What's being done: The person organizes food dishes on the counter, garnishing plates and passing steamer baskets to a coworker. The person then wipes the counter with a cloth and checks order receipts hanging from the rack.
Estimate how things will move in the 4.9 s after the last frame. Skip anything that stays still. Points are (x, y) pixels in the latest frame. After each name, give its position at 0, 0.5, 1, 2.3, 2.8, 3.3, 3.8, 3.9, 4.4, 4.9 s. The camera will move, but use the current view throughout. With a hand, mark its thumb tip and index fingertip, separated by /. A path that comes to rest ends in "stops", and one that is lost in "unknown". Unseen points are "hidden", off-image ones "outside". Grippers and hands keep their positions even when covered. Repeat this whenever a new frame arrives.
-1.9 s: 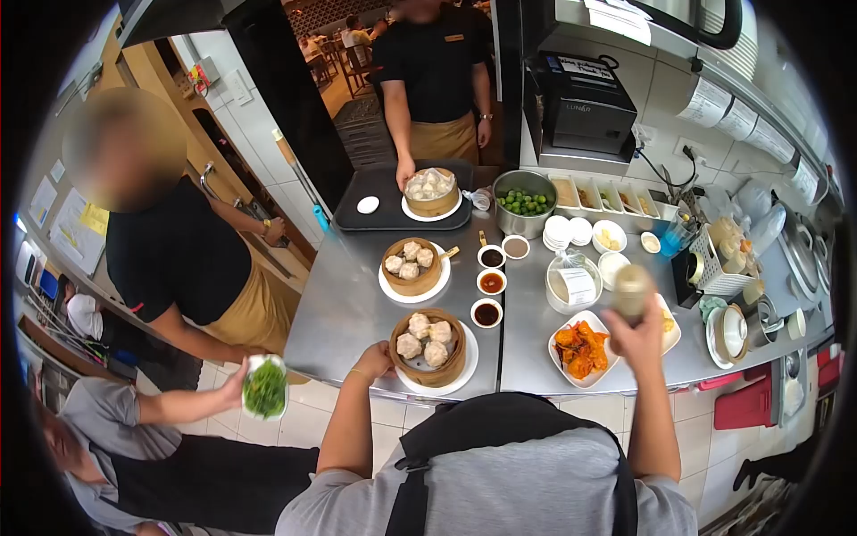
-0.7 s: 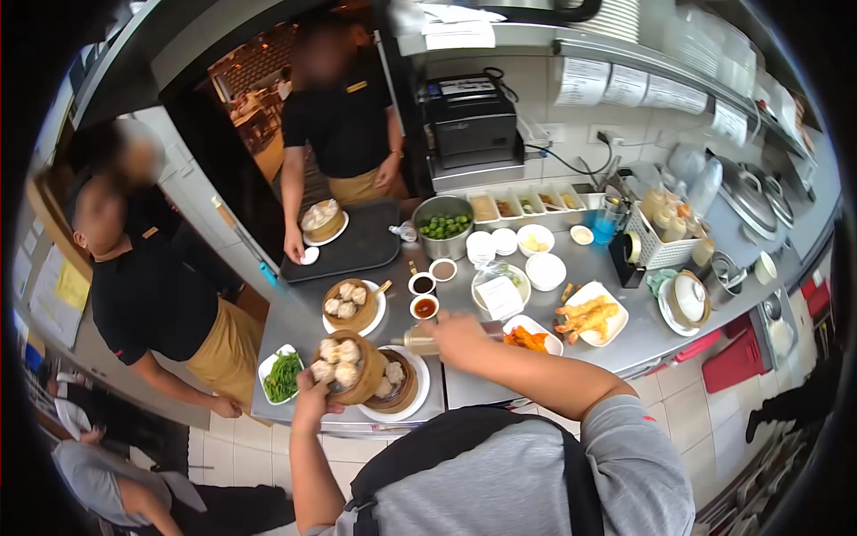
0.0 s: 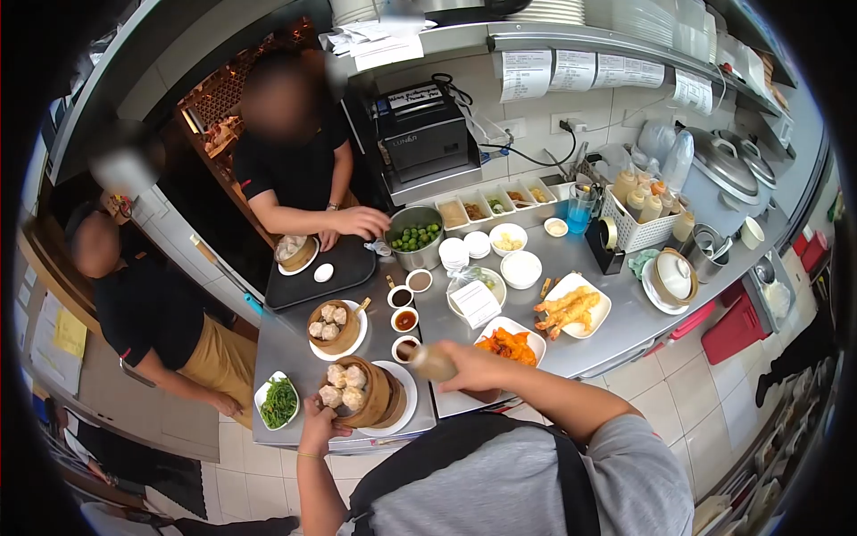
squeeze bottle of brown sauce: (437, 363) (641, 284) (634, 287) stops
left hand: (333, 413)/(322, 394) (348, 418)/(345, 404) (346, 418)/(344, 398) (343, 410)/(347, 393) (330, 404)/(334, 397) (326, 408)/(330, 401) stops
right hand: (441, 391)/(434, 350) (630, 292)/(653, 270) (625, 293)/(648, 281) (574, 380)/(575, 376) (611, 357)/(598, 351) (610, 361)/(606, 360) (616, 356)/(609, 353) (618, 353)/(610, 348) (628, 349)/(626, 346) (636, 340)/(630, 337)

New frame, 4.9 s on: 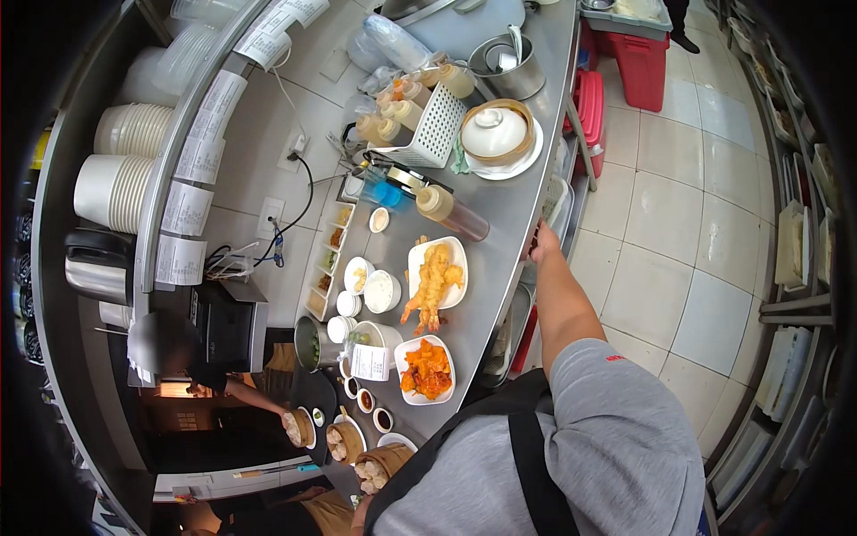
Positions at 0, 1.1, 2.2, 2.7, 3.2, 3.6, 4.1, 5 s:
bamboo steamer of dumplings: (380, 472) (374, 476) (324, 435) (280, 394) (288, 383) (302, 368) (282, 388) (282, 388)
bamboo steamer of dumplings: (400, 457) (404, 462) (357, 440) (305, 397) (308, 385) (321, 373) (299, 388) (299, 388)
round white plate: (398, 444) (404, 463) (357, 440) (305, 399) (308, 388) (322, 376) (303, 389) (303, 389)
wooden clothespin: (534, 241) (342, 427) hidden hidden hidden hidden hidden hidden
left hand: (379, 501)/(381, 494) (358, 492)/(371, 482) (326, 461)/(326, 454) (297, 422)/(297, 418) (305, 409)/(308, 406) (319, 394)/(321, 388) (279, 473)/(280, 465) (371, 524)/(373, 521)
right hand: (538, 213)/(531, 216) (335, 417)/(336, 414) (321, 432)/(325, 402) (384, 434)/(377, 425) (387, 427)/(382, 420) (390, 426)/(387, 418) (359, 444)/(358, 436) (368, 454)/(362, 451)

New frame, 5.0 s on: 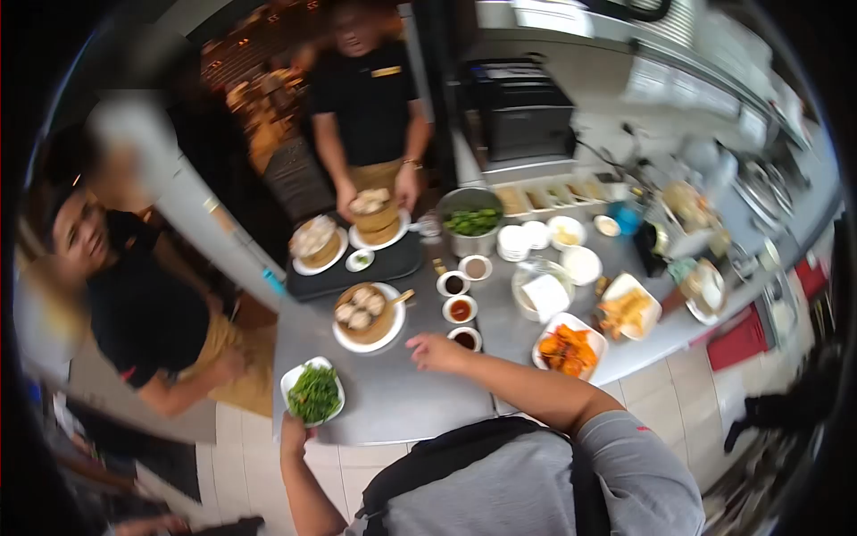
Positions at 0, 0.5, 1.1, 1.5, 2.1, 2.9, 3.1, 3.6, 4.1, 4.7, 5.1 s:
squeeze bottle of brown sauce: (680, 287) (688, 283) (717, 230) (727, 213) (714, 232) (712, 240) stops
white dish of leafy greens: (313, 393) (450, 337) (631, 318) (625, 312) (628, 265) (607, 253) (637, 275) (675, 320) (666, 310) (673, 310) (666, 311)
metal spoon: hidden hidden hidden hidden hidden hidden hidden (735, 257) (764, 260) (739, 265) (705, 302)
left hand: (299, 413)/(300, 409) (414, 365)/(423, 348) (617, 336)/(612, 320) (611, 332)/(606, 321) (611, 272)/(608, 267) (591, 264)/(588, 256) (621, 287)/(621, 280) (666, 337)/(662, 333) (665, 336)/(654, 329) (672, 334)/(661, 331) (652, 319)/(645, 316)
right hand: (419, 357)/(409, 346) (675, 293)/(704, 278) (738, 226)/(746, 213) (745, 202)/(751, 191) (716, 237)/(734, 222) (653, 297)/(646, 290) (700, 280)/(693, 269) (733, 246)/(730, 241) (772, 240)/(770, 243) (755, 295)/(747, 285) (719, 325)/(712, 314)

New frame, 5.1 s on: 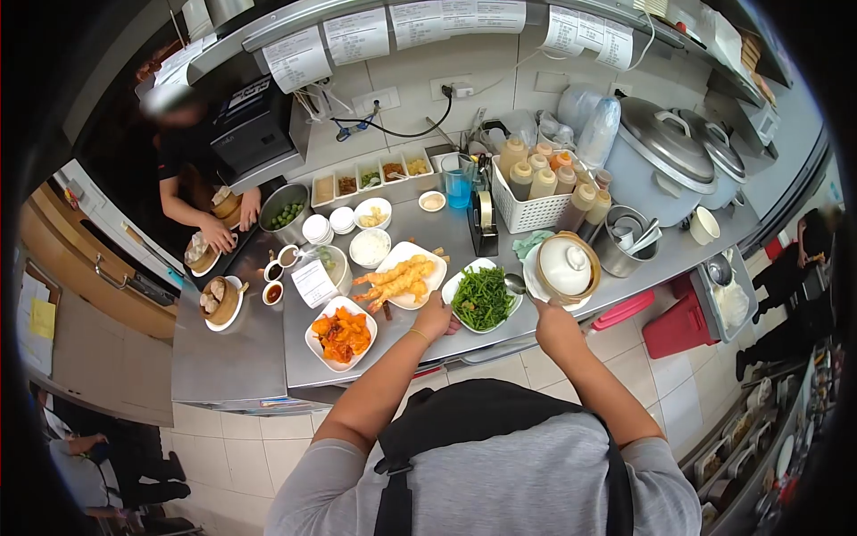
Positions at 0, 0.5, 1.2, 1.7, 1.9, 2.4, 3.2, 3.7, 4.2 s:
white dish of leafy greens: (482, 296) (481, 299) (480, 295) (481, 294) (481, 295) (481, 295) (455, 314) (384, 362) (366, 316)
metal spoon: (524, 288) (491, 302) (491, 320) (480, 301) (471, 288) (510, 281) hidden hidden hidden
green cloth: (530, 244) (530, 244) (530, 244) (530, 244) (530, 244) (530, 244) (530, 241) (529, 239) (505, 176)
left hand: (451, 305)/(448, 301) (451, 309)/(451, 303) (450, 314)/(454, 306) (449, 316)/(449, 306) (450, 312)/(446, 298) (453, 316)/(453, 305) (432, 341)/(429, 331) (373, 399)/(364, 386) (339, 346)/(336, 328)
right hand: (547, 320)/(539, 303) (524, 338)/(512, 315) (537, 341)/(518, 328) (520, 326)/(503, 309) (502, 314)/(487, 295) (535, 306)/(520, 287) (529, 238)/(530, 238) (530, 217)/(533, 218) (534, 160)/(532, 161)

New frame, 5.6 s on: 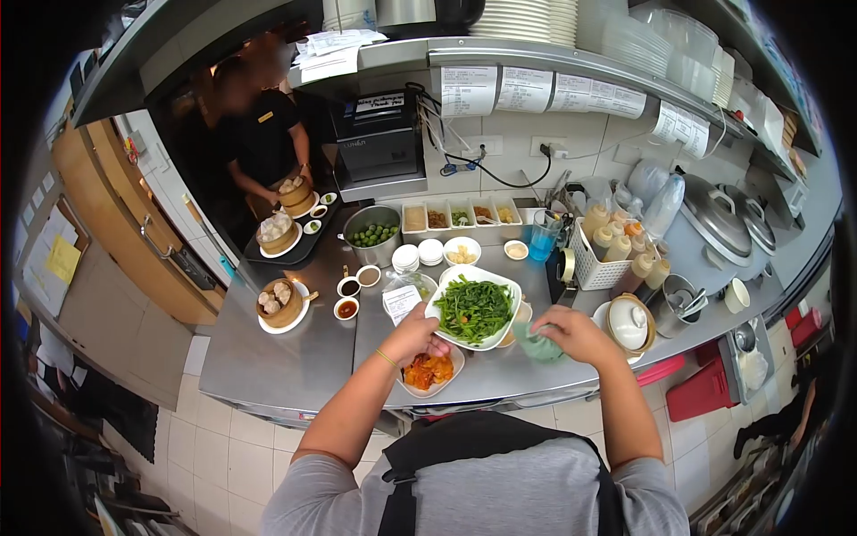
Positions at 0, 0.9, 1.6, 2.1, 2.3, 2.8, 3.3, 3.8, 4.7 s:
white dish of leafy greens: (474, 308) (554, 350) (564, 368) (456, 347) (357, 347) (315, 359) (317, 359) (318, 360) (309, 363)
green cloth: (537, 340) (502, 329) (536, 407) (544, 381) (567, 335) (567, 344) stops
wooden clothespin: (345, 271) (345, 271) (345, 271) (345, 271) (345, 271) (345, 271) (346, 270) (360, 215) (521, 244)
left hand: (436, 324)/(442, 311) (516, 368)/(512, 358) (532, 391)/(529, 375) (426, 373)/(418, 361) (337, 378)/(332, 371) (295, 379)/(294, 373) (293, 374)/(295, 367) (294, 372)/(297, 367) (301, 392)/(299, 388)
right hand: (547, 331)/(538, 329) (571, 331)/(545, 327) (612, 335)/(572, 334) (568, 349)/(556, 349) (576, 318)/(575, 311) (388, 244)/(390, 234) (341, 264)/(342, 258) (361, 215)/(352, 204) (559, 325)/(557, 321)

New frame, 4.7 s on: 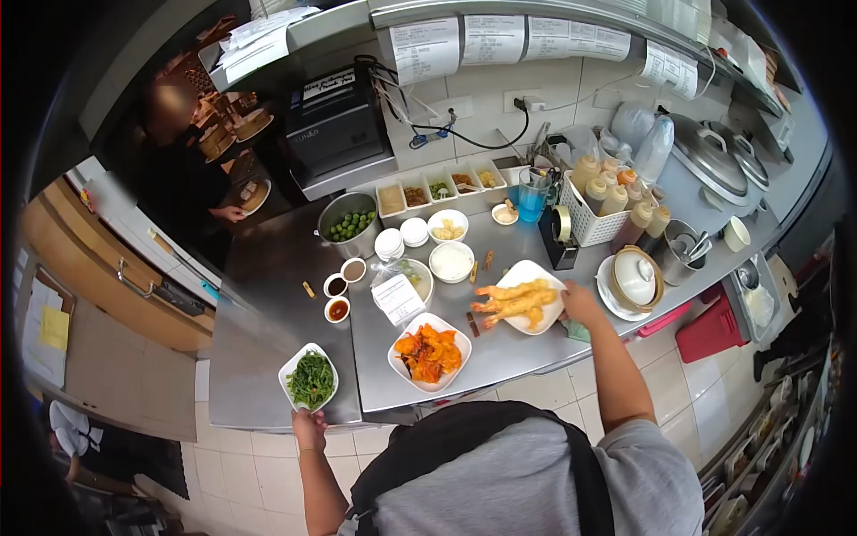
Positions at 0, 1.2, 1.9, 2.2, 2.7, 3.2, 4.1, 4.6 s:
white dish of leafy greens: (309, 378) (373, 393) (367, 377) (367, 376) (370, 379) (370, 378) (358, 388) (436, 376)
white dish of shrimp tempura: (525, 299) (520, 250) stops
wooden clothespin: (473, 324) (468, 312) (523, 380) (534, 371) (532, 368) hidden hidden hidden
wooden clothespin: hidden hidden hidden hidden hidden hidden (573, 411) (429, 329)
left hand: (308, 410)/(305, 405) (369, 427)/(365, 421) (363, 409)/(365, 400) (361, 408)/(366, 404) (361, 409)/(366, 409) (361, 410)/(365, 410) (347, 423)/(345, 412) (412, 413)/(410, 398)
right hand: (565, 291)/(562, 286) (476, 316)/(470, 305) (545, 365)/(541, 361) (541, 376)/(544, 373) (541, 372)/(542, 369) (571, 358)/(562, 356) (574, 403)/(575, 405) (433, 317)/(439, 313)

